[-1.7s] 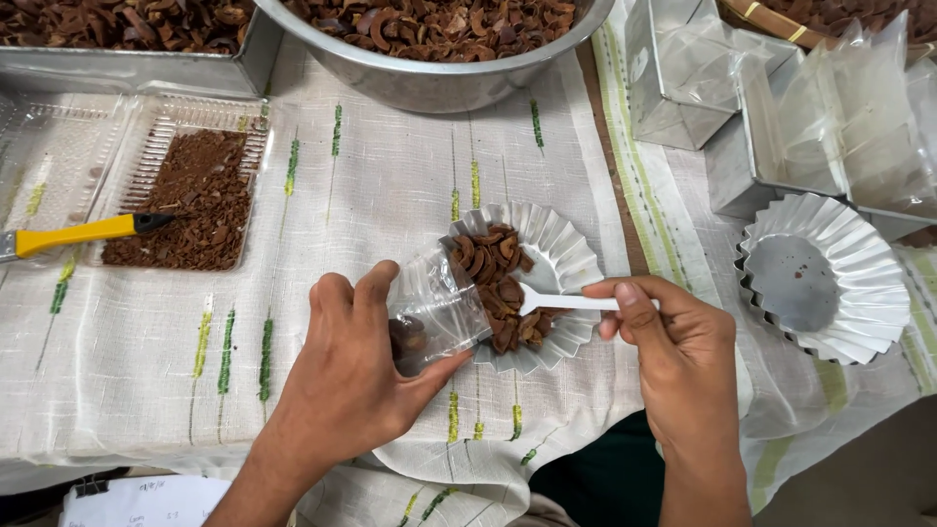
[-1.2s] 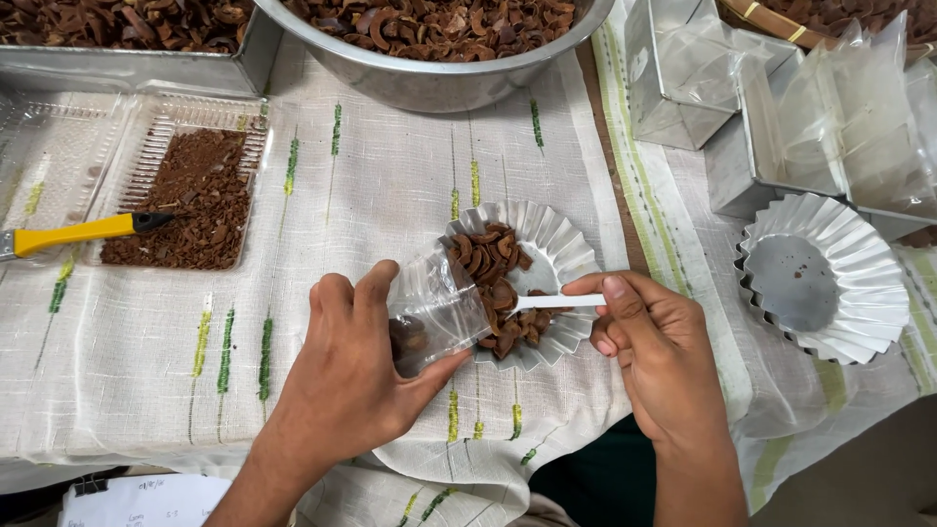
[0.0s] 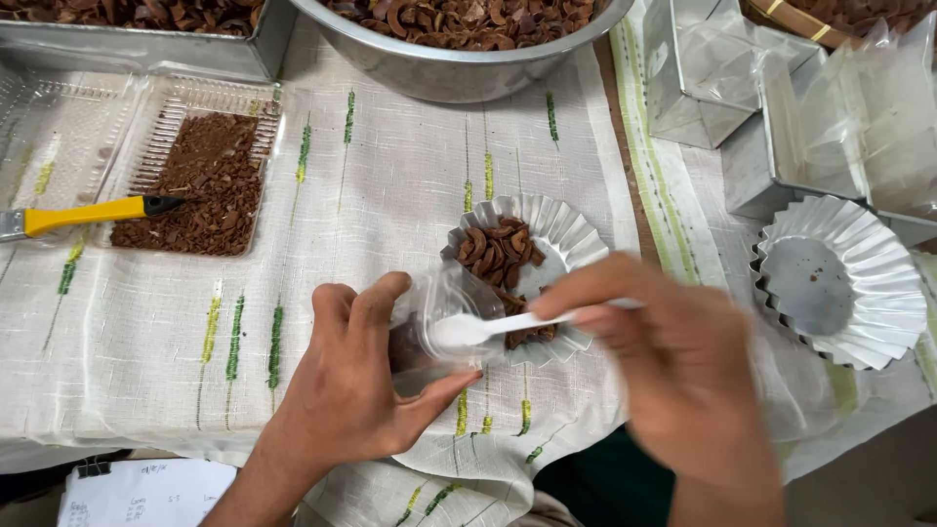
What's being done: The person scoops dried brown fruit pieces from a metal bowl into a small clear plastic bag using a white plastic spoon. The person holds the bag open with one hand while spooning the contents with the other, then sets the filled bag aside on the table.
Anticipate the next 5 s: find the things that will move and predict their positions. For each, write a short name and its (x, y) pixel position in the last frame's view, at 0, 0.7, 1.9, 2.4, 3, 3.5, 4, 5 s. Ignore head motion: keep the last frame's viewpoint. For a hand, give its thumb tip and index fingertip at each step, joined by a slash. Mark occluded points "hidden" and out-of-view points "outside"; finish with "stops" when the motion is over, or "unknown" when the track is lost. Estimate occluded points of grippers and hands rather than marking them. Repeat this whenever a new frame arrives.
small clear plastic bag: (436, 328) (466, 325) (431, 330) (438, 333) (444, 310) (457, 317) (452, 316) (416, 315)
white plastic spoon: (512, 322) (616, 278) (486, 307) (512, 306) (568, 241) (577, 265) (558, 286) (458, 312)
left hand: (475, 376)/(398, 289) (487, 374)/(422, 297) (470, 387)/(408, 281) (473, 384)/(401, 295) (475, 362)/(400, 284) (480, 363)/(418, 284) (477, 361)/(415, 280) (455, 366)/(378, 275)
right hand: (611, 300)/(571, 295) (684, 223)/(646, 253) (561, 275)/(519, 287) (621, 290)/(568, 295) (647, 253)/(612, 252) (661, 264)/(626, 260) (622, 269)/(579, 276) (573, 354)/(522, 319)

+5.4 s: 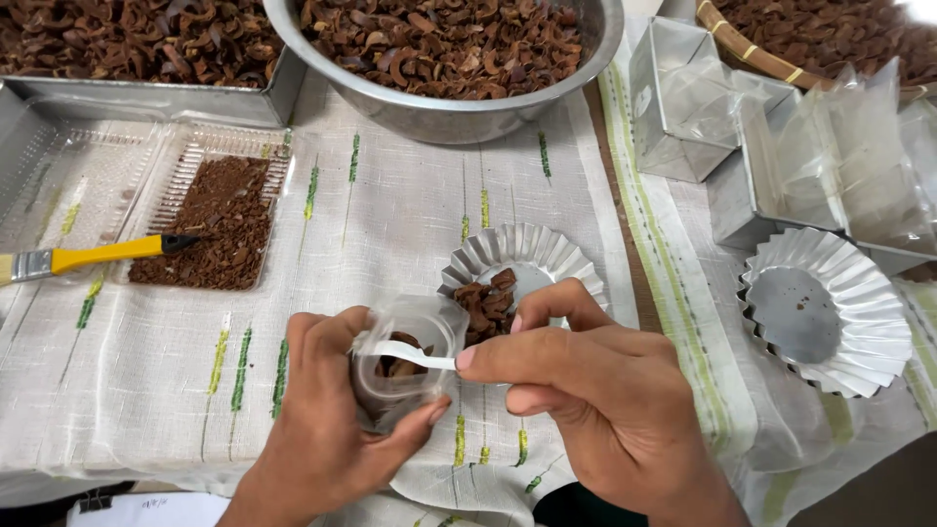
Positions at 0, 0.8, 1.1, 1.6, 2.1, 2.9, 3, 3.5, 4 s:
small clear plastic bag: (406, 360) (454, 341) (450, 342) (442, 342) (437, 362) (454, 361) (454, 362) (458, 356) (435, 348)
white plastic spoon: (423, 359) (584, 319) (566, 331) (573, 320) (469, 373) (604, 311) (598, 331) (567, 371) (561, 356)
left hand: (440, 409)/(373, 337) (478, 388)/(410, 317) (474, 385)/(406, 312) (471, 388)/(404, 316) (469, 405)/(397, 334) (474, 402)/(411, 338) (474, 401)/(414, 336) (476, 395)/(419, 335) (468, 395)/(395, 321)
right hand: (551, 380)/(501, 380) (664, 303)/(626, 309) (635, 313)/(597, 325) (666, 307)/(627, 312) (589, 396)/(538, 381) (665, 273)/(631, 295) (663, 287)/(629, 314) (622, 366)/(594, 365) (637, 362)/(608, 351)

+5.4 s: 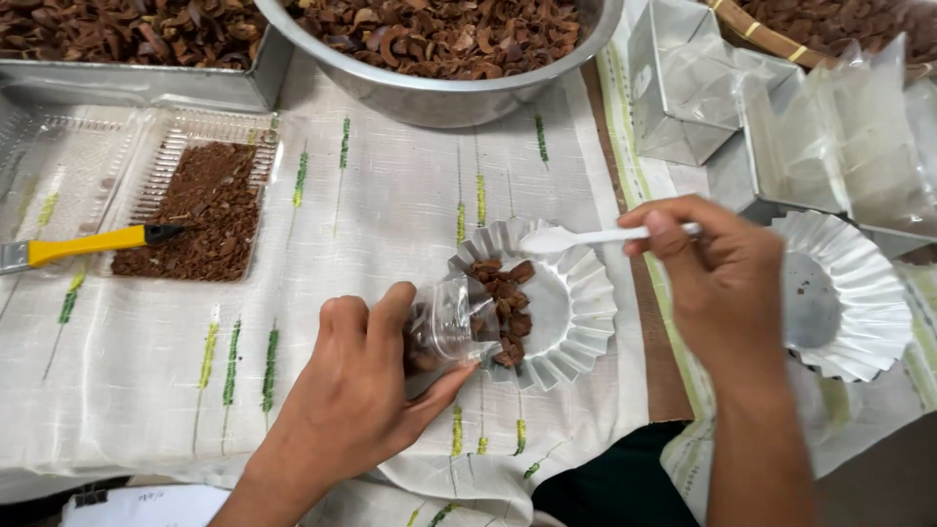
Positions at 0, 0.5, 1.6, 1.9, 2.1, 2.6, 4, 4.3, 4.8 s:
white plastic spoon: (597, 237) (558, 296) (558, 313) (545, 324) (548, 313) (568, 290) (537, 239) (532, 271) (539, 300)
left hand: (469, 371)/(407, 302) (478, 409)/(409, 296) (467, 387)/(404, 308) (467, 385)/(403, 307) (466, 384)/(401, 305) (459, 385)/(394, 305) (446, 379)/(395, 309) (454, 374)/(402, 306) (452, 367)/(397, 301)
right hand: (648, 216)/(627, 223) (608, 279)/(588, 283) (650, 330)/(589, 296) (580, 333)/(557, 318) (597, 325)/(563, 310) (625, 310)/(605, 284) (599, 242)/(570, 230) (577, 269)/(555, 261) (585, 297)/(556, 286)

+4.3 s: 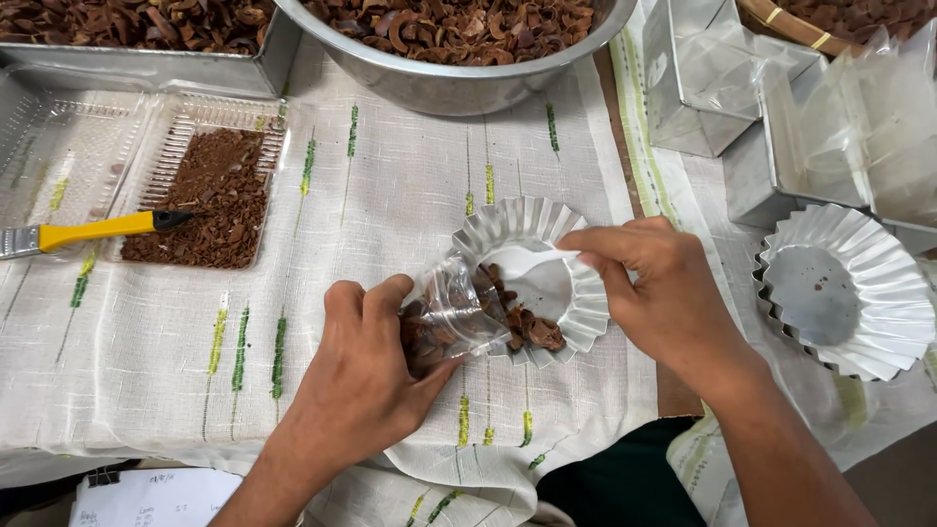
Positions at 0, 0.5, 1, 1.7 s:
small clear plastic bag: (449, 313) (443, 310) (439, 310) (402, 304)
white plastic spoon: (539, 256) (545, 286) (546, 282) (467, 280)
left hand: (458, 358)/(406, 289) (456, 352)/(402, 284) (455, 352)/(400, 277) (453, 353)/(361, 274)
right hand: (585, 255)/(562, 247) (593, 284)/(563, 272) (597, 289)/(566, 277) (530, 323)/(520, 272)

